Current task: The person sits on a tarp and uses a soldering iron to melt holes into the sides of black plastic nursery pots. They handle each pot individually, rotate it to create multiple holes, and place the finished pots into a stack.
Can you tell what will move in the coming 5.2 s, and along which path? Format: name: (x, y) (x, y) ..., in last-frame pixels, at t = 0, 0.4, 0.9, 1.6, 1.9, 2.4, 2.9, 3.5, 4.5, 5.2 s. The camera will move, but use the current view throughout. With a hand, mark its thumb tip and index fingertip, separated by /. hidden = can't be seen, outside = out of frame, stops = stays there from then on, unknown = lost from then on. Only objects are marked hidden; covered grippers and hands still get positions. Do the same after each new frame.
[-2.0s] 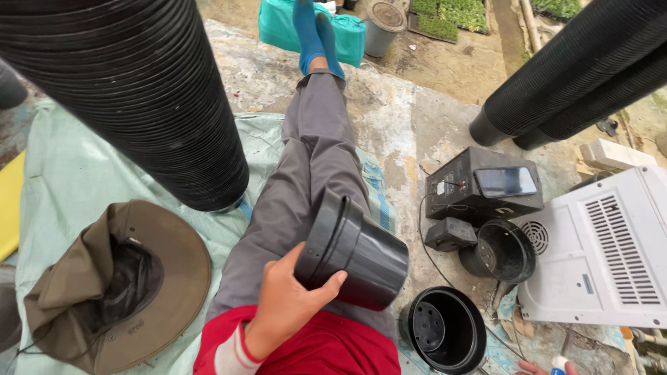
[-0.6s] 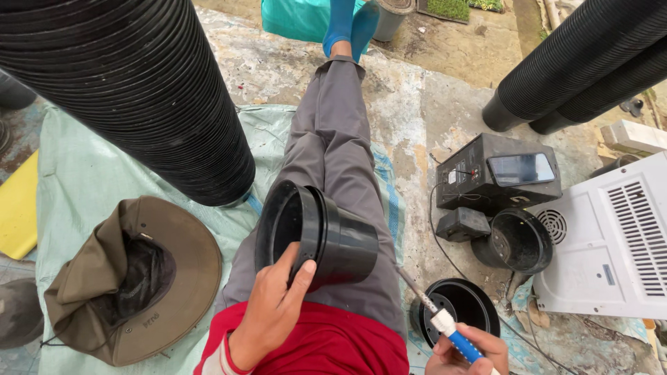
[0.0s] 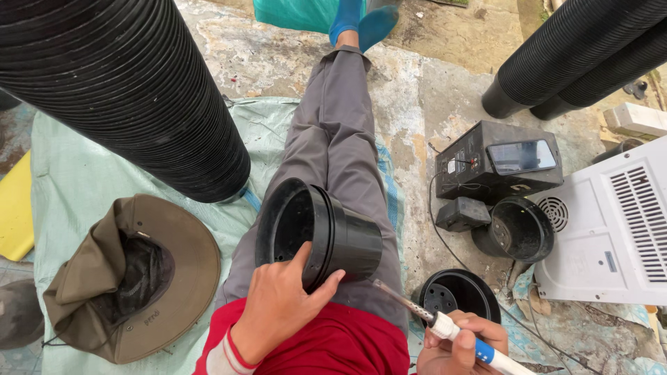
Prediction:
nested pair of black plastic pots: (319, 236) (322, 234) (321, 235) (320, 236) (319, 238) (320, 235) (334, 256) (341, 232) (342, 239) (341, 242)
blue and white soldering iron: (459, 335) (445, 333) (418, 328) (408, 321) (402, 319) (459, 310) (437, 269) (439, 268) (445, 287) (430, 333)
left hand: (339, 276)/(312, 246) (332, 271)/(312, 244) (327, 268)/(324, 253) (319, 279)/(323, 259) (318, 284)/(321, 264) (308, 281)/(310, 268) (302, 325)/(316, 295) (307, 246)/(328, 243) (344, 270)/(336, 262) (332, 271)/(328, 277)
right hand: (464, 327)/(463, 325) (449, 327)/(444, 319) (416, 316)/(415, 310) (392, 306)/(401, 300) (383, 304)/(395, 296) (457, 298)/(453, 295) (440, 261)/(436, 251) (438, 263)/(436, 253) (446, 284)/(447, 274) (431, 327)/(427, 316)

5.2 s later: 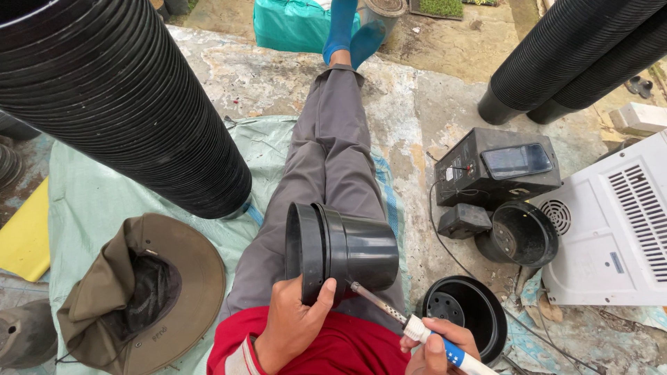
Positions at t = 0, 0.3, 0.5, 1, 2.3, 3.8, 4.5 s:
nested pair of black plastic pots: (341, 252) (341, 252) (341, 252) (340, 255) (349, 225) (341, 244) (340, 245)
blue and white soldering iron: (435, 342) (425, 336) (420, 337) (399, 334) (446, 260) (437, 315) (403, 317)
left hand: (332, 280)/(329, 287) (330, 280)/(330, 288) (330, 281)/(330, 288) (328, 301)/(334, 290) (333, 276)/(339, 252) (335, 274)/(342, 250) (335, 299)/(330, 243)
right hand: (436, 335)/(432, 325) (423, 330)/(422, 319) (412, 327)/(417, 317) (386, 324)/(398, 315) (443, 258)/(443, 244) (439, 307)/(434, 301) (392, 310)/(402, 296)

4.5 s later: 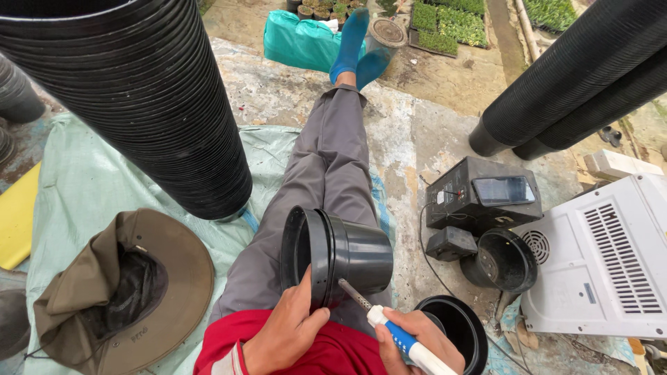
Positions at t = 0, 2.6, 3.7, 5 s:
nested pair of black plastic pots: (336, 255) (276, 127) hidden hidden
blue and white soldering iron: (392, 330) outside outside (516, 374)
short stack of black plastic pots: (451, 331) (451, 331) (448, 331) (442, 313)
left hand: (326, 308)/(326, 253) (283, 242)/(324, 208) (437, 334)/(426, 335) (428, 316)/(414, 326)
right hand: (381, 322)/(392, 309) outside outside (499, 360)/(507, 325)

